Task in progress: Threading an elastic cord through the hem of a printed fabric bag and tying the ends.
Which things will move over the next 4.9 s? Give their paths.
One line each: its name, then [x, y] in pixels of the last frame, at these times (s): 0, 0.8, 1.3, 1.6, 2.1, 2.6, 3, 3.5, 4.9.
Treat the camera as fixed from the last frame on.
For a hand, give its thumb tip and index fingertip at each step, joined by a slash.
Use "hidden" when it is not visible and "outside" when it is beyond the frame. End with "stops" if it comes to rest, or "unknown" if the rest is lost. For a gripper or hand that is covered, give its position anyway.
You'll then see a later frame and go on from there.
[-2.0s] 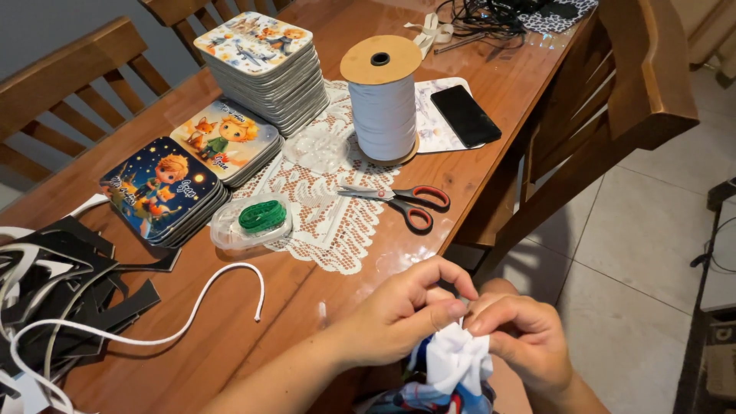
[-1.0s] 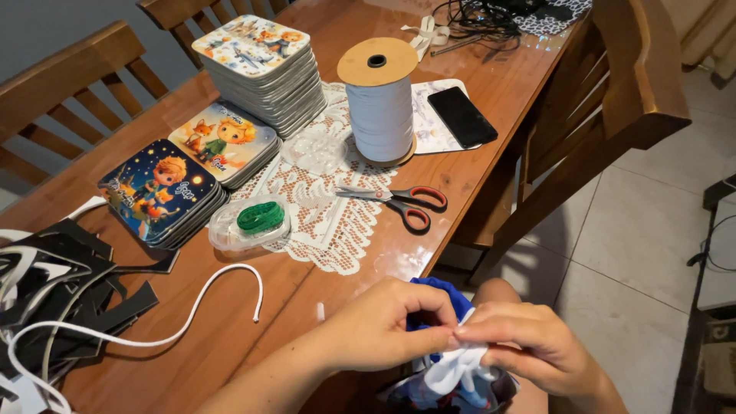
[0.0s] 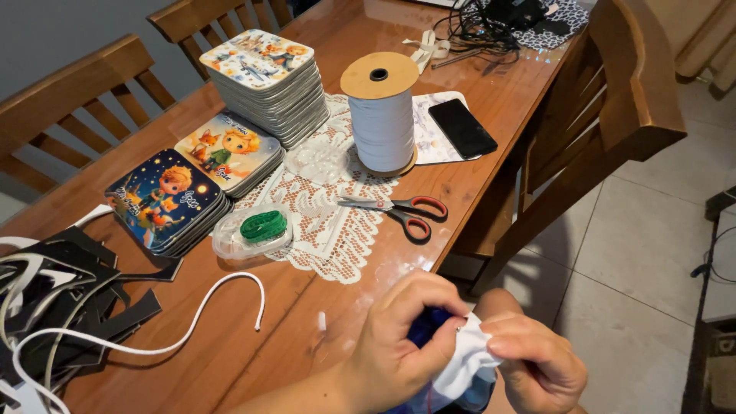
Spider-Man printed fabric bag: [451, 370] [492, 336] [495, 295] [403, 328] [315, 330] [357, 317] [366, 278] [360, 272] [360, 272]
white elastic cord: hidden hidden hidden [194, 303] [114, 299] [171, 286] [187, 275] [221, 271] [229, 257]
metal safety pin: hidden [407, 273] [347, 280] [159, 314] [61, 316] [99, 307] [118, 324] [199, 298] [209, 294]
left hand: [458, 319]/[462, 308] [399, 278]/[387, 286] [317, 281]/[309, 291] [128, 318]/[130, 338] [26, 323]/[22, 328] [73, 311]/[72, 321] [95, 332]/[93, 337] [186, 293]/[188, 299] [203, 295]/[206, 295]
right hand: [503, 360]/[490, 348] [582, 368]/[601, 346] [672, 281]/[668, 293] [564, 303]/[555, 280] [402, 263]/[426, 268] [361, 201]/[360, 194] [335, 167]/[340, 158] [233, 279]/[218, 257] [212, 286]/[211, 283]

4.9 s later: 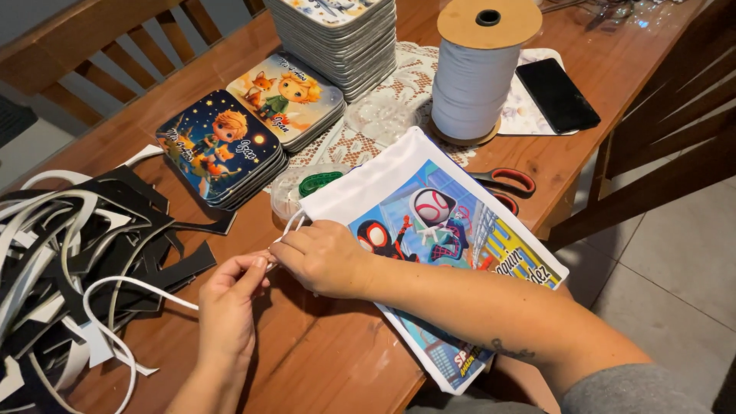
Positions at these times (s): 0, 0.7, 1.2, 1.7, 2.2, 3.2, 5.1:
Spider-Man printed fabric bag: [437, 251] [437, 251] [437, 251] [437, 251] [437, 251] [446, 293] [454, 301]
white elastic cord: [293, 222] [288, 248] [289, 238] [285, 251] [287, 237] [376, 242] [403, 319]
metal safety pin: [271, 260] [263, 253] [274, 249] hidden hidden hidden [233, 291]
left hand: [264, 260]/[266, 260] [248, 247]/[255, 248] [275, 255]/[274, 259] [250, 243]/[252, 249] [277, 257]/[263, 233] [275, 204]/[220, 147] [422, 320]/[422, 308]
right hand: [277, 253]/[276, 250] [267, 261]/[248, 224] [280, 249]/[278, 240] [274, 288]/[276, 279] [283, 221]/[286, 210] [416, 229]/[414, 220] [465, 315]/[434, 296]

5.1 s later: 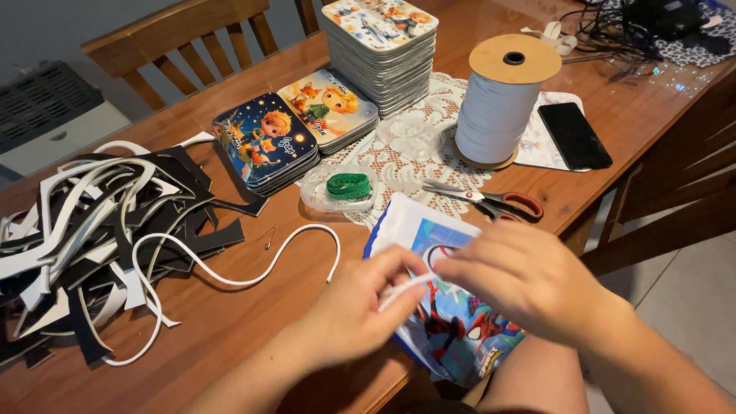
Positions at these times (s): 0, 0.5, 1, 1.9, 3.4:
Spider-Man printed fabric bag: [454, 299] [431, 339] [419, 340] [446, 338] [420, 319]
white elastic cord: [408, 285] [524, 392] [488, 400] [472, 363] [475, 376]
left hand: [424, 293]/[425, 284] [434, 406]/[490, 375] [497, 405]/[496, 396] [461, 359]/[463, 356] [470, 388]/[481, 355]
right hand: [461, 282]/[438, 265] [626, 413]/[597, 388] [527, 398]/[539, 379] [503, 385]/[482, 353] [472, 367]/[468, 360]

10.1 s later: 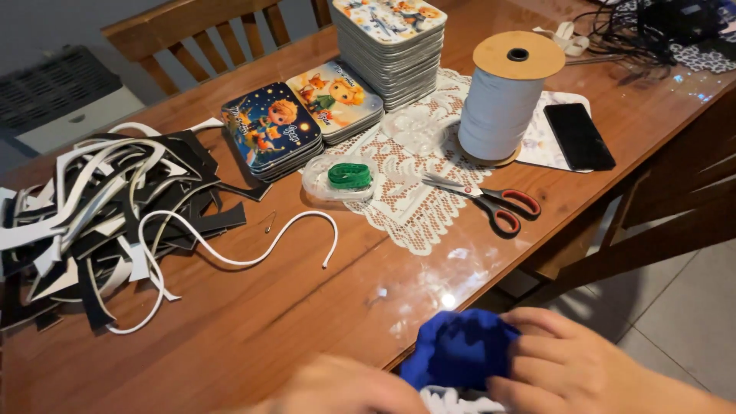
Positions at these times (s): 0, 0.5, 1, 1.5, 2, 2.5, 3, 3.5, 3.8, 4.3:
Spider-Man printed fabric bag: [460, 368] [492, 356] [500, 378] [517, 272] [492, 205] [492, 198] stops
white elastic cord: hidden hidden hidden [450, 407] [402, 296] [413, 281] [426, 262] stops
metal safety pin: [270, 223] [270, 223] [270, 223] [270, 223] [267, 217] [290, 238] [322, 268] [370, 313] [378, 327] [391, 348]
left hand: [371, 399]/outside outside/[487, 402] [373, 392]/[356, 388] [364, 333]/[375, 309] [266, 222]/[262, 207] [267, 214]/[272, 214] [274, 223]/[271, 221] [370, 322]/[360, 321] [390, 366]/[384, 365] [310, 263]/[344, 254]
right hand: [506, 390]/[492, 384] [544, 411]/[545, 409] outside [532, 160]/[521, 168] [373, 191]/[355, 196] [346, 261]/[344, 257] [344, 299]/[348, 299] [369, 325]/[356, 315] [390, 381]/[378, 373] [397, 357]/[396, 352]

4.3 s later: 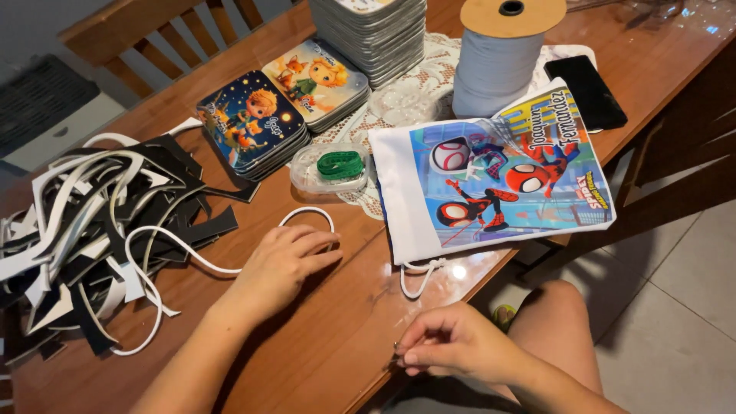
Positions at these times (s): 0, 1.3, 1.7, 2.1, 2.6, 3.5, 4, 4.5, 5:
white elastic cord: [221, 270] [257, 266] [262, 265] [262, 267] [252, 267] [249, 269] [253, 267] [279, 297] [469, 331]
metal safety pin: [398, 352] [432, 298] [432, 295] [436, 294] [435, 296] [426, 311] [426, 311] hidden hidden
left hand: [306, 267]/[340, 254] [407, 290]/[425, 285] [408, 289]/[422, 284] [412, 293]/[425, 288] [419, 307]/[424, 302] [427, 324]/[428, 315] [423, 319]/[429, 317] [438, 332]/[435, 309] [403, 272]/[382, 244]
right hand: [405, 360]/[403, 353] [428, 317]/[432, 315] [428, 312]/[434, 313] [428, 313]/[435, 314] [428, 318]/[447, 303] [423, 338]/[464, 310] [423, 336]/[463, 309] [461, 334]/[450, 327] unknown

